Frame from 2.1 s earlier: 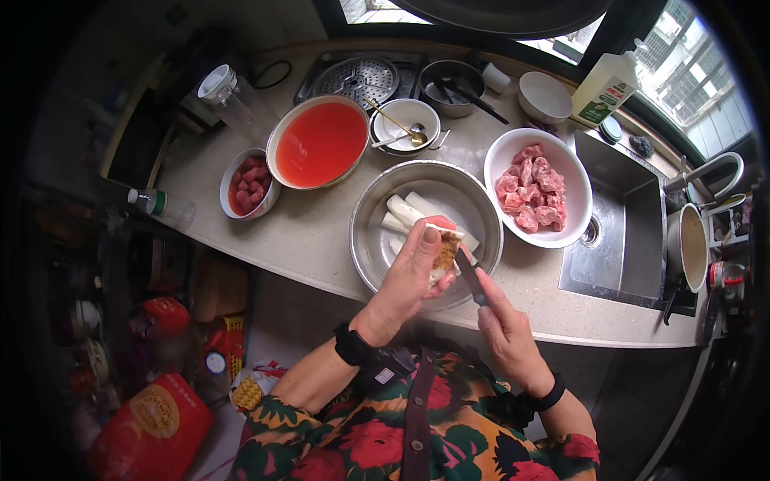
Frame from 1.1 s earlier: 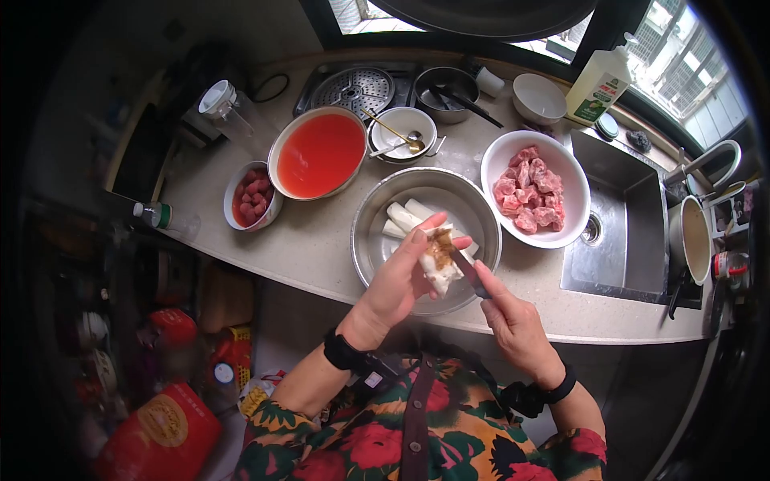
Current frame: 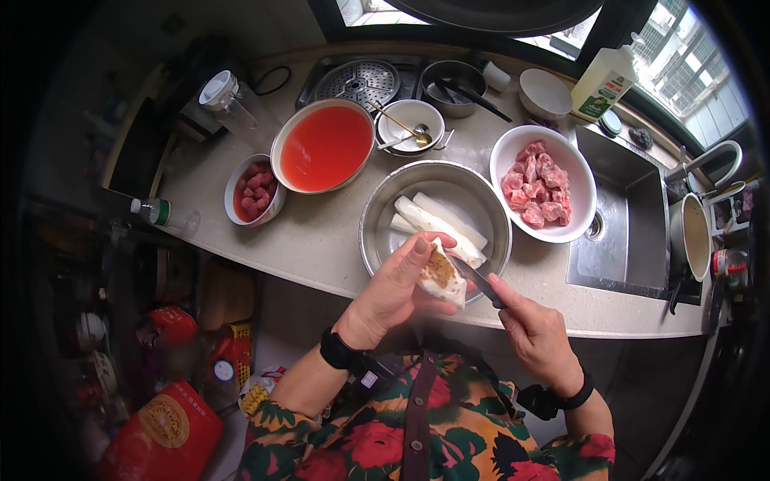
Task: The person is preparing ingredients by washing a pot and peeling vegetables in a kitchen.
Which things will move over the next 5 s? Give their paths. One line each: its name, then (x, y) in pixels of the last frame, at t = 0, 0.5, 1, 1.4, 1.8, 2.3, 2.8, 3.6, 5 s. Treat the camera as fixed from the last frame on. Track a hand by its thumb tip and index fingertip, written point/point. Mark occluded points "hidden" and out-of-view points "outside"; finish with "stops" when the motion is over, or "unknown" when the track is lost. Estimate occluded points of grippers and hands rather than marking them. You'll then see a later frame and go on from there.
small knife with teal handle: (485, 289) (485, 294) (497, 302) (503, 296) (501, 296) (499, 302) (488, 296) (491, 296) (478, 293)
partly peeled yam chunk with brown patch: (442, 274) (439, 285) (446, 283) (456, 283) (456, 282) (451, 293) (458, 274) (460, 276) (455, 261)
left hand: (420, 231)/(450, 238) (422, 234)/(451, 250) (431, 235)/(459, 254) (447, 238)/(465, 253) (448, 237)/(464, 253) (460, 255)/(464, 266) (452, 238)/(463, 242) (463, 239)/(470, 249) (443, 231)/(454, 233)
right hand: (506, 309)/(496, 272) (508, 314)/(494, 278) (519, 323)/(508, 286) (524, 320)/(513, 282) (524, 320)/(514, 282) (525, 321)/(508, 286) (501, 320)/(498, 278) (507, 315)/(500, 280) (488, 314)/(485, 276)

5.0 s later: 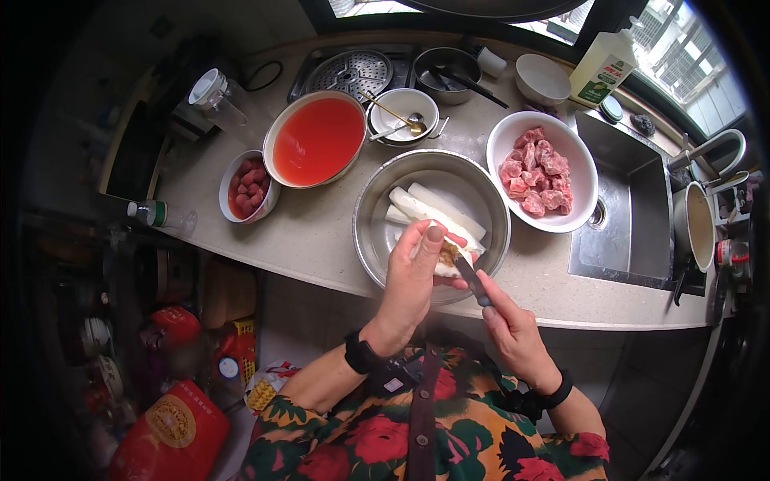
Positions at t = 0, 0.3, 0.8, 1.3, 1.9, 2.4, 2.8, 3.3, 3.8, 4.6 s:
small knife with teal handle: (475, 286) (464, 285) (469, 282) (460, 273) (404, 265) (276, 351) (247, 411) (238, 424) (223, 417) (357, 395)
partly peeled yam chunk with brown patch: (450, 254) (447, 249) (446, 240) (438, 241) (402, 281) (296, 355) (271, 414) (262, 429) (244, 419) (337, 386)
left hand: (435, 224)/(448, 225) (430, 223)/(442, 222) (413, 215)/(433, 214) (429, 234)/(428, 218) (376, 283)/(396, 247) (280, 362)/(276, 341) (269, 428)/(265, 420) (291, 437)/(299, 435) (234, 426)/(235, 412) (346, 396)/(339, 370)
right hand: (486, 308)/(482, 269) (476, 308)/(470, 271) (482, 303)/(479, 260) (496, 302)/(470, 263) (408, 297)/(420, 282) (306, 360)/(307, 354) (271, 416)/(272, 410) (258, 429)/(260, 423) (244, 422)/(247, 417) (407, 383)/(384, 363)

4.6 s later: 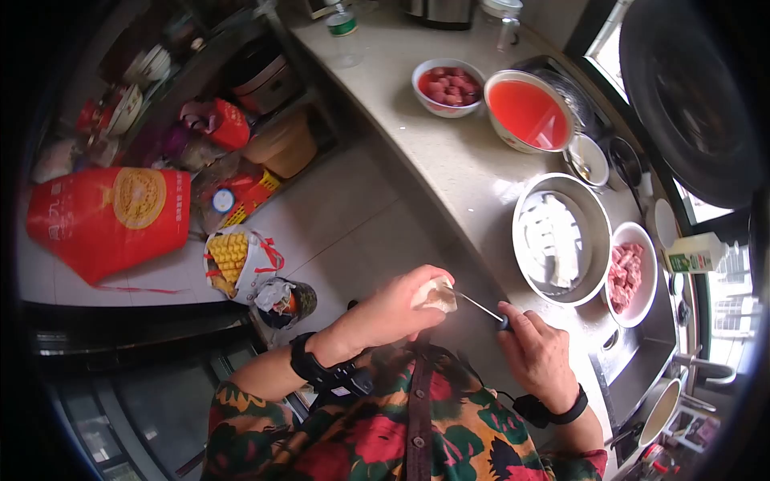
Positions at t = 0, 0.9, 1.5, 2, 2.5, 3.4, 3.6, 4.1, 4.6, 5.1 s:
small knife with teal handle: (491, 315) (597, 336) (620, 386) (645, 407) (632, 407) (556, 330) (594, 351) stops
partly peeled yam chunk with brown patch: (436, 296) (564, 293) (558, 251) (558, 262) stops
left hand: (452, 311)/(459, 283) (582, 303)/(580, 290) (571, 260)/(577, 242) (639, 404)/(635, 404) (627, 410)/(623, 408) (561, 323)/(555, 312) (603, 360)/(600, 357) (637, 431)/(632, 417) (637, 413)/(632, 410) (615, 376)/(610, 374)
right hand: (510, 336)/(513, 305) (586, 356)/(598, 336) (609, 404)/(619, 387) (627, 424)/(652, 406) (649, 457)/(655, 452) (672, 407)/(678, 399) (672, 403)/(676, 397) (675, 396)/(675, 394) (673, 404)/(675, 401) (650, 450)/(651, 449)

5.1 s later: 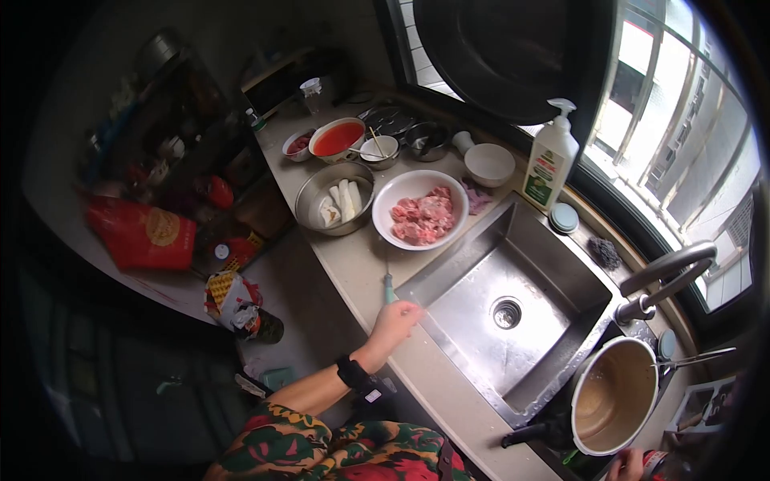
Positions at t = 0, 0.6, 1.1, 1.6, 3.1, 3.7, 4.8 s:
small knife with teal handle: (389, 278) (389, 278) (382, 270) (408, 265) (466, 330) (475, 336) (482, 324)
partly peeled yam chunk with brown patch: (328, 213) (328, 213) (325, 216) (327, 194) (448, 312) (461, 315) (465, 304)
left hand: (421, 306)/(422, 308) (316, 205)/(317, 201) (335, 219)/(338, 215) (340, 194)/(349, 187) (458, 324)/(463, 328) (472, 329)/(474, 330) (473, 318)/(478, 307)
right hand: (621, 453)/(622, 452) (401, 342)/(398, 338) (384, 294)/(386, 268) (411, 292)/(412, 261) (472, 343)/(476, 335) (481, 352)/(488, 342) (477, 337)/(487, 328)

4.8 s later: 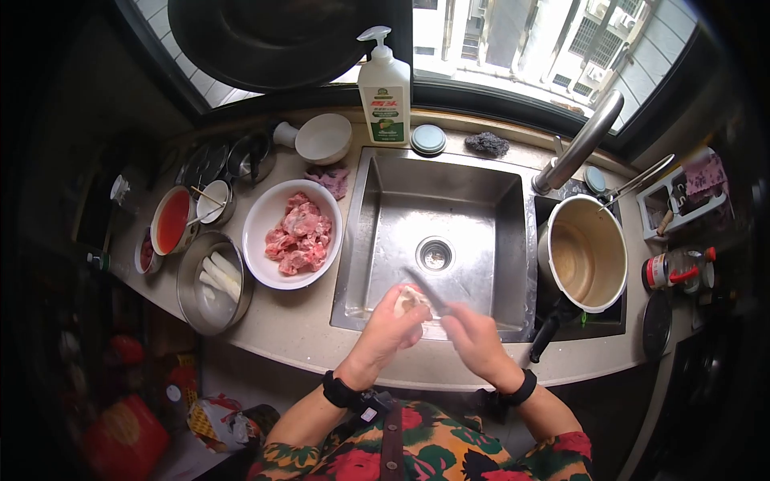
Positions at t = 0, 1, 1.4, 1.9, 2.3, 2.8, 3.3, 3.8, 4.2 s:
small knife with teal handle: (438, 303) (450, 317) (453, 318) (441, 319) (426, 320) (412, 326) (412, 323) (403, 328) (400, 328)
partly peeled yam chunk with brown patch: (410, 303) (405, 301) (411, 298) (407, 287) (402, 280) (394, 284) (384, 297) (392, 290) (391, 285)
left hand: (426, 305)/(419, 289) (409, 309)/(414, 282) (418, 307)/(421, 280) (417, 289)/(415, 268) (404, 283)/(405, 261) (382, 288)/(399, 264) (352, 274)/(398, 272) (362, 273)/(391, 270) (361, 272)/(389, 265)
right hand: (444, 318)/(445, 302) (468, 333)/(469, 308) (465, 333)/(465, 312) (447, 331)/(439, 326) (431, 333)/(420, 324) (419, 338)/(407, 335) (420, 337)/(419, 310) (409, 343)/(408, 310) (404, 340)/(399, 320)

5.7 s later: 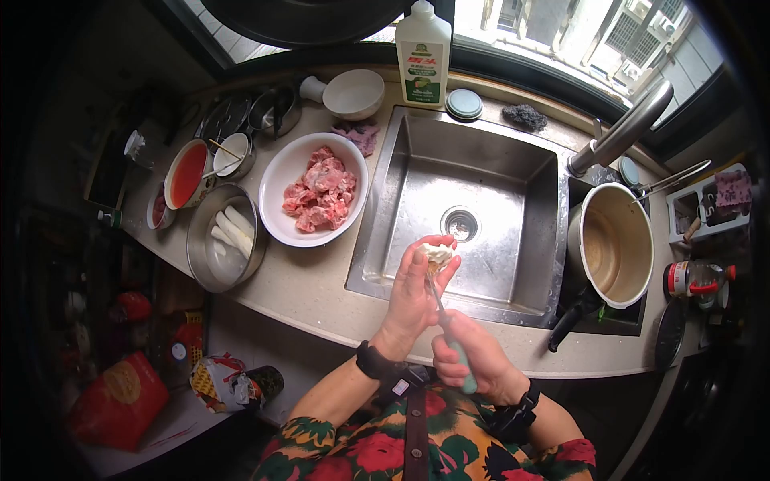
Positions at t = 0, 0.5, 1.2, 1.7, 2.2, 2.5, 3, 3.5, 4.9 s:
small knife with teal handle: (444, 319) (467, 305) (465, 300) (460, 309) (466, 309) (472, 310) (483, 306) (503, 292) (538, 254)
partly peeled yam chunk with brown patch: (437, 256) (430, 266) (421, 287) (414, 292) (423, 297) (429, 298) (440, 290) (446, 283) (510, 278)
left hand: (416, 247)/(439, 235) (408, 241)/(434, 243) (441, 298)/(439, 274) (429, 297)/(431, 288) (436, 300)/(438, 295) (443, 304)/(445, 297) (463, 294)/(457, 278) (463, 286)/(462, 270) (495, 253)/(491, 229)
right hand: (454, 313)/(435, 318) (471, 323)/(474, 301) (484, 319)/(481, 298) (481, 318)/(473, 301) (490, 319)/(478, 303) (497, 322)/(486, 307) (498, 325)/(492, 305) (500, 309)/(500, 288) (524, 272)/(529, 250)

